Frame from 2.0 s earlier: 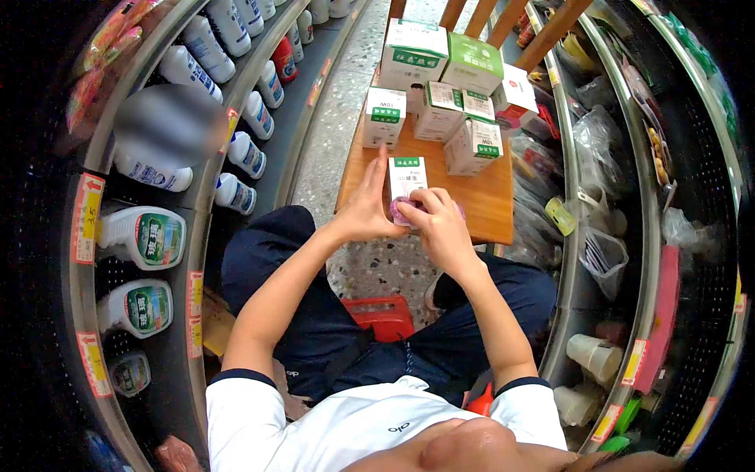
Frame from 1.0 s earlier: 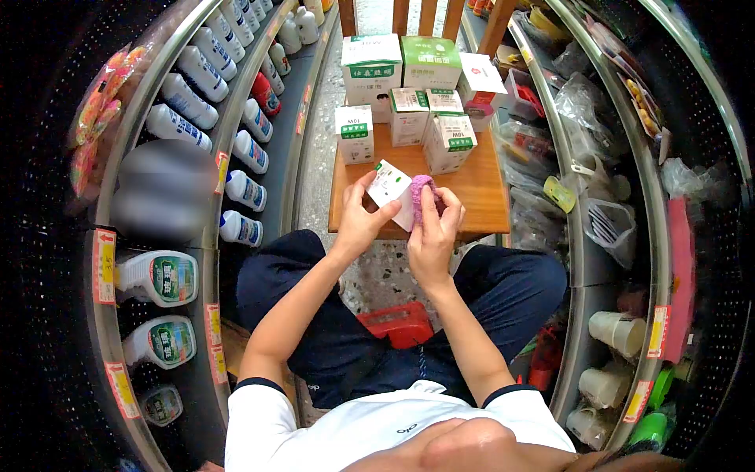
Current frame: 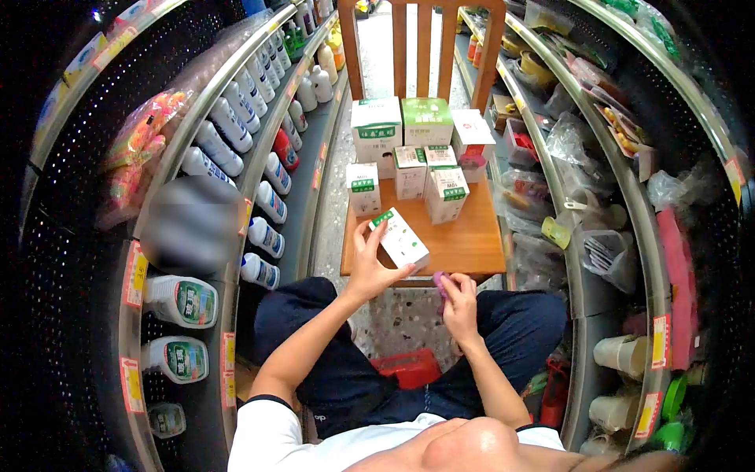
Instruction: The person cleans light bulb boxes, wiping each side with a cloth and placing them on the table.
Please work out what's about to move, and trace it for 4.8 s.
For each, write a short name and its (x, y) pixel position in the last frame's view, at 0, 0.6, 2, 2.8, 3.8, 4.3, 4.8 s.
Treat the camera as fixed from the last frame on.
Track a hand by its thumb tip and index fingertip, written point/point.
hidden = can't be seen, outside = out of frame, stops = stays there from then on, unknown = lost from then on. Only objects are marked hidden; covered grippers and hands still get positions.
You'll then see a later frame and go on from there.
purple cleaning cloth: (441, 283) (433, 281) (445, 269) (476, 230) (486, 231) (493, 228) (438, 233)
small white and green bulb box: (399, 240) (408, 245) (364, 200) stops
small white and green bulb box: (409, 172) (409, 172) (409, 172) (409, 172) (412, 172) (421, 195) (415, 242)
small white and green bulb box: (446, 195) (446, 195) (446, 195) (459, 190) (467, 189) stops
left hand: (411, 266)/(382, 219) (408, 286)/(416, 274) (369, 218)/(344, 186) (452, 232)/(441, 200) (426, 193)/(385, 167) (432, 207)/(394, 178) (418, 265)/(390, 228)
right hand: (447, 294)/(442, 278) (438, 280)/(434, 260) (453, 268)/(445, 250) (478, 219)/(474, 202) (491, 217)/(491, 202) (500, 221)/(500, 204) (452, 243)/(440, 218)

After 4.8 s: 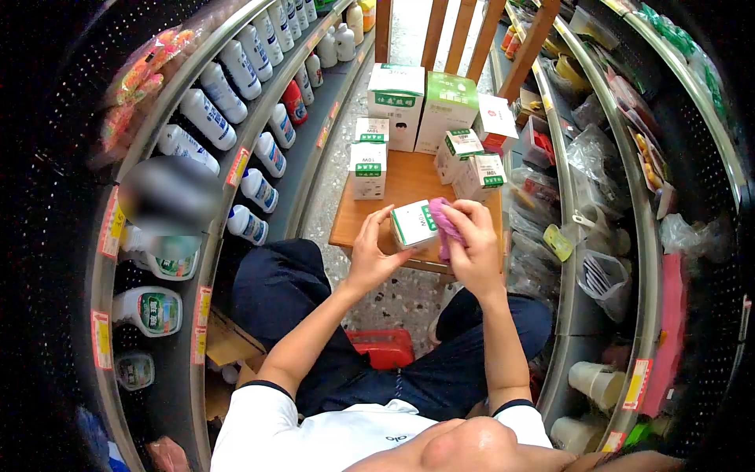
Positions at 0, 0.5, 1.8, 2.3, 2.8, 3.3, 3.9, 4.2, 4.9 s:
purple cleaning cloth: (442, 222) (410, 209) (431, 226) (428, 218) (438, 209) (430, 198) (437, 237) (420, 228) (420, 242)
small white and green bulb box: (414, 224) (403, 230) (414, 225) (415, 223) (417, 224) (415, 225) (406, 235) (405, 237) (396, 232)
left hand: (413, 250)/(391, 205) (410, 248)/(391, 205) (412, 248)/(389, 203) (413, 247)/(392, 202) (412, 247)/(390, 203) (411, 248)/(391, 205) (393, 226)/(388, 208) (392, 222)/(385, 207) (383, 278)/(391, 192)
right hand: (455, 235)/(447, 207) (418, 227)/(409, 200) (441, 244)/(430, 219) (435, 240)/(427, 214) (452, 231)/(438, 204) (439, 218)/(430, 195) (443, 240)/(437, 217) (431, 242)/(423, 219) (430, 254)/(421, 231)

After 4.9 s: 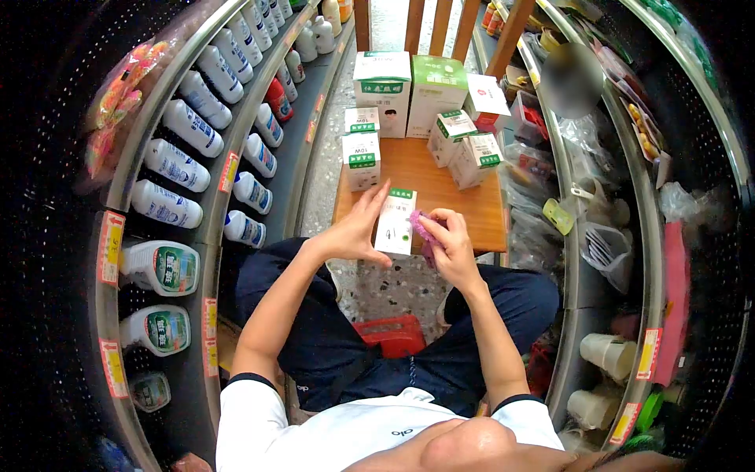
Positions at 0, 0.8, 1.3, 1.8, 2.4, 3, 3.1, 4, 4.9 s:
purple cleaning cloth: (421, 229) (406, 219) (403, 204) (405, 259) (403, 253) (396, 193) (397, 194) (448, 253) (394, 250)
left hand: (388, 269)/(387, 181) (386, 257)/(383, 179) (389, 255)/(384, 181) (395, 258)/(381, 181) (411, 259)/(384, 181) (410, 261)/(378, 180) (411, 260)/(380, 180) (410, 258)/(389, 181) (401, 264)/(378, 185)
right hand: (433, 240)/(421, 218) (420, 231)/(406, 215) (420, 216)/(402, 198) (424, 273)/(402, 259) (424, 265)/(401, 252) (407, 202)/(394, 187) (409, 208)/(396, 192) (461, 263)/(446, 244) (413, 263)/(392, 248)

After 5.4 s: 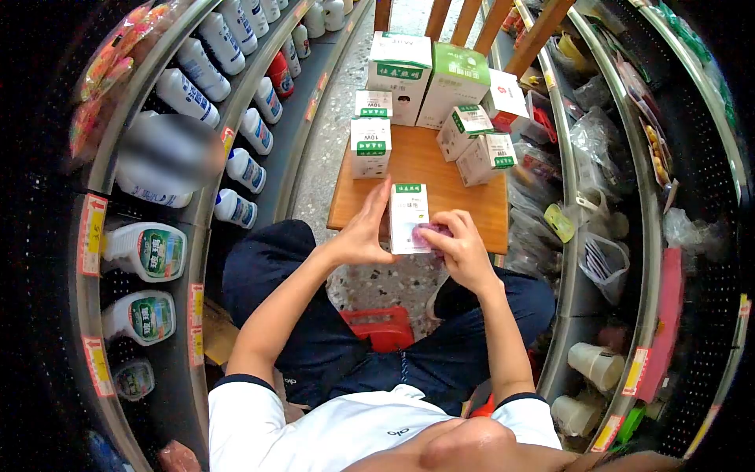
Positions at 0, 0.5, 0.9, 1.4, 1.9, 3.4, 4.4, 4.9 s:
purple cleaning cloth: (425, 235) (418, 186) (422, 233) (429, 257) (403, 217) (454, 255) (433, 252) (428, 188)
right hand: (440, 247)/(422, 232) (430, 196)/(416, 181) (437, 245)/(420, 227) (442, 273)/(420, 255) (421, 231)/(402, 215) (466, 265)/(454, 245) (447, 265)/(430, 246) (436, 197)/(427, 183)

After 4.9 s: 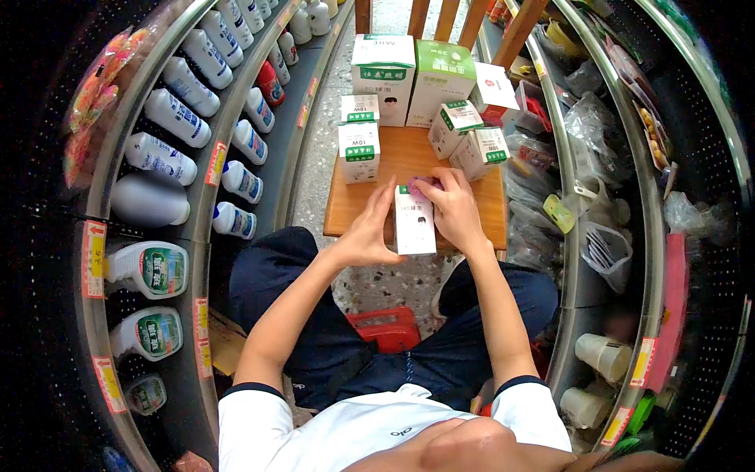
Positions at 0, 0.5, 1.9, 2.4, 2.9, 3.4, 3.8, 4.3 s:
purple cleaning cloth: (420, 189) (421, 217) (400, 188) (403, 225) (438, 262) (443, 255) (407, 253) (430, 253)
left hand: (403, 260)/(391, 174) (404, 258)/(390, 172) (405, 259)/(384, 175) (406, 258)/(384, 173) (408, 260)/(387, 174) (418, 265)/(394, 182) (404, 267)/(384, 181) (406, 263)/(391, 179)
right hand: (428, 198)/(418, 184) (435, 229)/(420, 213) (414, 199)/(398, 185) (418, 238)/(401, 222) (452, 273)/(434, 257) (455, 262)/(443, 241) (426, 265)/(408, 246) (443, 262)/(426, 246)

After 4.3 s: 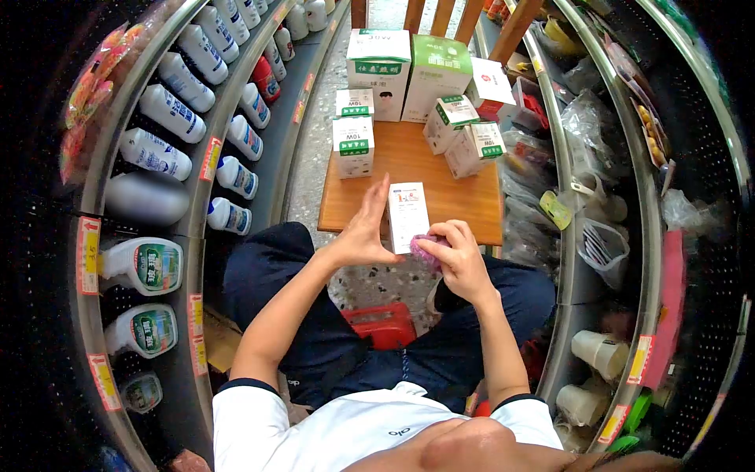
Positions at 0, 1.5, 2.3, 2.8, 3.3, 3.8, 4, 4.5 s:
purple cleaning cloth: (425, 248) (427, 256) (399, 189) (416, 191) (459, 261) (412, 225) (423, 210) (416, 208)
small white and green bulb box: (408, 217) (410, 217) (406, 216) (405, 215) (408, 201) (407, 198) (412, 200) (414, 201)
left hand: (401, 258)/(385, 173) (405, 256)/(386, 171) (405, 258)/(380, 172) (405, 256)/(380, 170) (410, 239)/(374, 161) (408, 215)/(388, 179) (413, 237)/(395, 170) (417, 228)/(409, 186)
right hand: (438, 257)/(420, 241) (441, 270)/(420, 253) (412, 203)/(396, 187) (425, 204)/(418, 185) (471, 254)/(465, 234) (423, 229)/(418, 203) (430, 222)/(426, 194) (423, 224)/(419, 197)

